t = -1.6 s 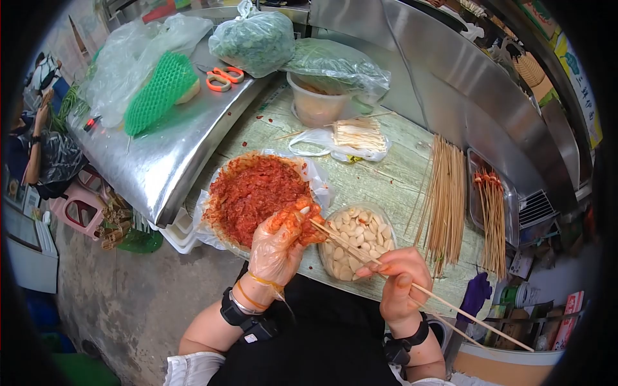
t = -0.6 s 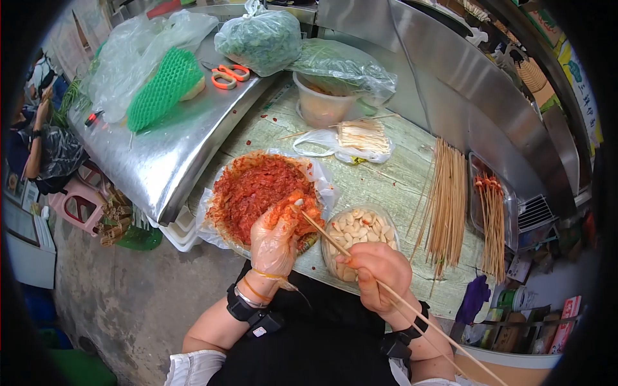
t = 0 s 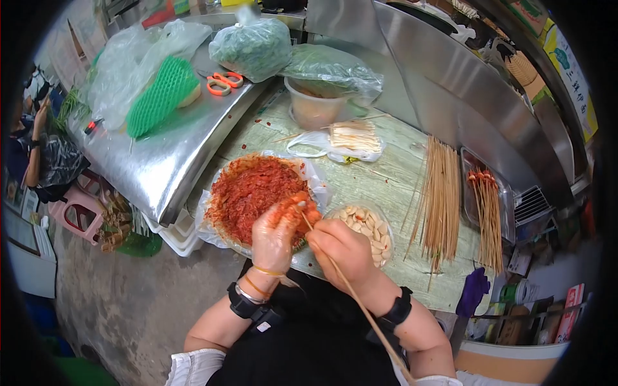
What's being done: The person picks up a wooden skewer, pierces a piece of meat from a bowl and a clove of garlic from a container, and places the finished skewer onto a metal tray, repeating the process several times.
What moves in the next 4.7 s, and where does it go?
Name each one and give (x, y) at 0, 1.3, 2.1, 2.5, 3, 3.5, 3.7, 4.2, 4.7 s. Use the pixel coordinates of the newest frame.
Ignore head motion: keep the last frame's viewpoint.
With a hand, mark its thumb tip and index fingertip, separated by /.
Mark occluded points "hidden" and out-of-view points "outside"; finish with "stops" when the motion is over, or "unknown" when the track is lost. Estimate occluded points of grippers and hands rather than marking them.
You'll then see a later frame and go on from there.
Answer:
pair of wooden skewers: hidden hidden hidden (473, 188) (435, 229) (432, 245) (427, 247) (435, 253) (472, 261)
piece of marinated meat: hidden hidden hidden hidden hidden hidden hidden (260, 209) (279, 208)
left hand: (294, 210)/(302, 198) (275, 201)/(272, 182) (276, 202)/(273, 183) (277, 200)/(277, 184) (225, 191)/(224, 172) (248, 216)/(244, 213) (259, 213)/(247, 209) (255, 199)/(259, 193) (274, 202)/(276, 192)
right hand: (312, 244)/(311, 237) (447, 202)/(447, 205) (443, 204)/(446, 210) (471, 190)/(465, 193) (395, 240)/(396, 237) (425, 239)/(413, 241) (423, 242)/(411, 243) (428, 245)/(418, 243) (455, 243)/(439, 243)

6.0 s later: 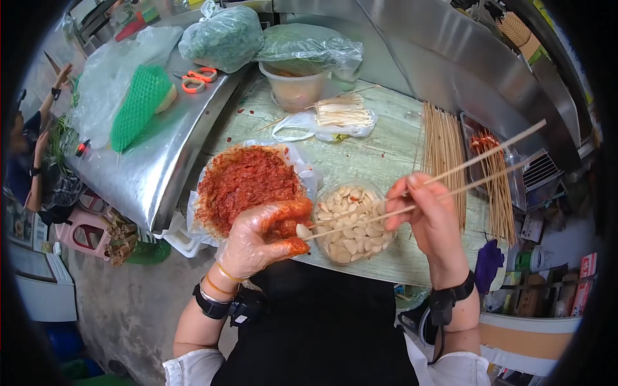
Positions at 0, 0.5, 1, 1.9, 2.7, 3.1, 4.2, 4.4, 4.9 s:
pair of wooden skewers: (425, 193) (432, 208) (421, 244) (348, 193) (362, 207) (368, 210) (399, 216) (420, 224) (415, 238)
peeled garlic clove: (303, 232) (280, 198) (279, 192) (254, 184) (256, 183) (257, 183) (285, 189) (274, 188) (278, 189)
piece of marinated meat: (288, 228) (286, 213) (289, 209) (264, 198) (267, 197) (269, 195) (293, 203) stops
left hand: (301, 244)/(304, 205) (273, 202)/(284, 189) (273, 200)/(280, 184) (248, 190)/(251, 175) (250, 192)/(254, 176) (251, 193)/(255, 178) (277, 197)/(283, 181) (266, 196)/(274, 180) (269, 198)/(276, 179)
right hand: (417, 175)/(397, 192) (432, 190)/(408, 199) (400, 229)/(380, 225) (365, 234)/(387, 239) (369, 197)/(363, 185) (368, 208)/(379, 204) (376, 214)/(363, 217) (407, 211)/(385, 220) (407, 229)/(384, 231)

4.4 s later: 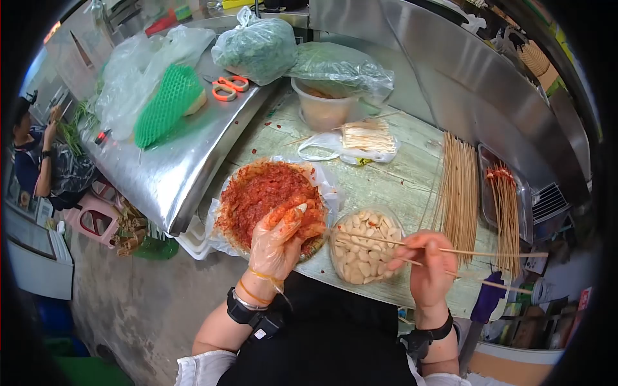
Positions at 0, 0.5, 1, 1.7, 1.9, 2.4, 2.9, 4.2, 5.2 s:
pair of wooden skewers: (435, 255) (429, 268) (414, 282) (408, 290) (411, 282) (418, 280) (405, 297) (368, 302) (511, 212)
peeled garlic clove: (301, 207) (306, 209) (299, 205) (298, 208) (294, 206) (298, 210) (295, 211) (276, 197) hidden
piece of marinated meat: (310, 223) (314, 224) (308, 220) (306, 224) (304, 221) (306, 225) (303, 226) (275, 210) hidden
left hand: (293, 215)/(302, 200) (296, 217)/(304, 199) (289, 215)/(296, 200) (289, 218)/(296, 203) (283, 217)/(291, 200) (286, 219)/(291, 202) (283, 223)/(289, 205) (269, 207)/(272, 193) (278, 210)/(271, 184)
right hand: (425, 242)/(404, 248) (424, 259)/(402, 259) (405, 277)/(388, 269) (386, 282)/(375, 272) (399, 274)/(385, 266) (413, 269)/(394, 265) (386, 285)/(375, 278) (323, 262)/(319, 254) (525, 206)/(521, 199)

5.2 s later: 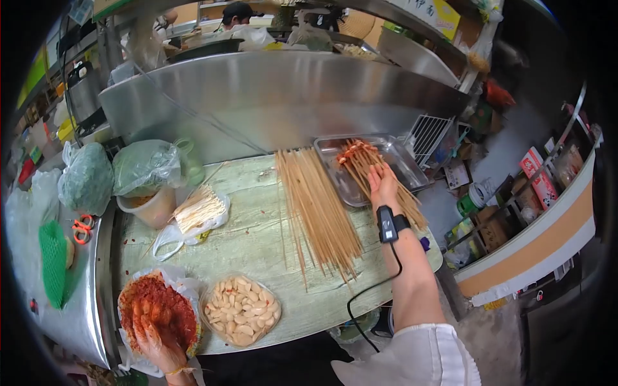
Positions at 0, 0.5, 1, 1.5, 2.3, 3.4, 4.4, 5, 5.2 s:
pair of wooden skewers: hidden hidden hidden (352, 174) (279, 306) (327, 283) (345, 276) (259, 292) (258, 291)
piece of marinated meat: hidden hidden hidden hidden hidden (150, 314) (164, 320) (189, 344) (182, 334)
left hand: (147, 323)/(136, 303) (150, 321)/(142, 303) (150, 322)/(144, 303) (149, 322)/(143, 304) (146, 341)/(142, 341) (150, 320)/(151, 311) (160, 320)/(166, 311) (165, 335)/(185, 325) (169, 336)/(183, 323)
right hand: (388, 165)/(382, 161) (320, 212)/(329, 211) (325, 207)/(327, 211) (342, 174)/(342, 177) (247, 311)/(249, 317) (318, 267)/(305, 277) (305, 266)/(298, 281) (252, 276)/(244, 289) (251, 275)/(243, 290)

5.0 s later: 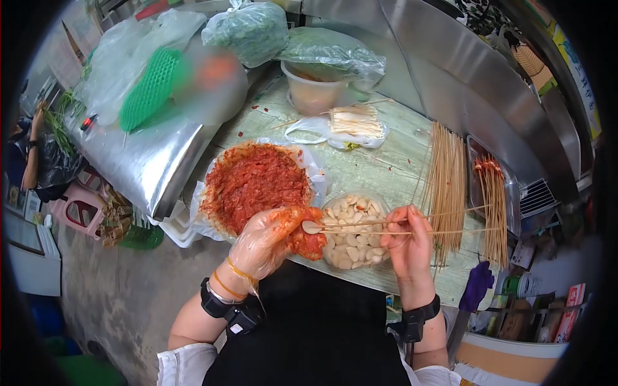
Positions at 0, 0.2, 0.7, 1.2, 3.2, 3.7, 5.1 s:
pair of wooden skewers: (410, 226) (410, 225) (404, 219) (389, 228) (381, 270) (499, 202) hidden
peeled garlic clove: (311, 227) (309, 232) (307, 229) (296, 203) hidden (493, 153) hidden
piece of marinated meat: (307, 238) (309, 224) (303, 240) (298, 217) (277, 192) (492, 149) hidden
left hand: (290, 215)/(315, 217) (295, 218)/(314, 213) (291, 222)/(308, 217) (279, 209)/(295, 198) (271, 195)/(273, 179) (253, 194)/(254, 169) (270, 195)/(272, 176)
right hand: (414, 208)/(399, 215) (412, 207)/(397, 215) (407, 200)/(391, 210) (424, 214)/(406, 220) (329, 234)/(325, 228) (504, 202)/(500, 193) (459, 191)/(454, 194)

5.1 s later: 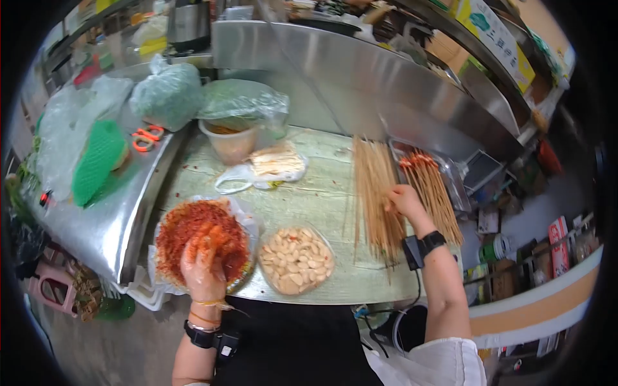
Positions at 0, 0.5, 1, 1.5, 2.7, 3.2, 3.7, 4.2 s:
pair of wooden skewers: hidden hidden hidden hidden (466, 198) (441, 255) (430, 277) (413, 265)
left hand: (207, 245)/(207, 229) (207, 247)/(204, 229) (201, 247)/(202, 228) (205, 248)/(205, 228) (181, 245)/(185, 227) (174, 252)/(172, 240) (193, 263)/(185, 263) (181, 244)/(187, 242)
right hand: (388, 193)/(384, 198) (389, 198)/(390, 206) (407, 299)/(405, 288) (390, 241)/(388, 240) (446, 193)/(437, 198) (430, 246)/(424, 254) (420, 267)/(413, 276) (417, 251)/(405, 260)

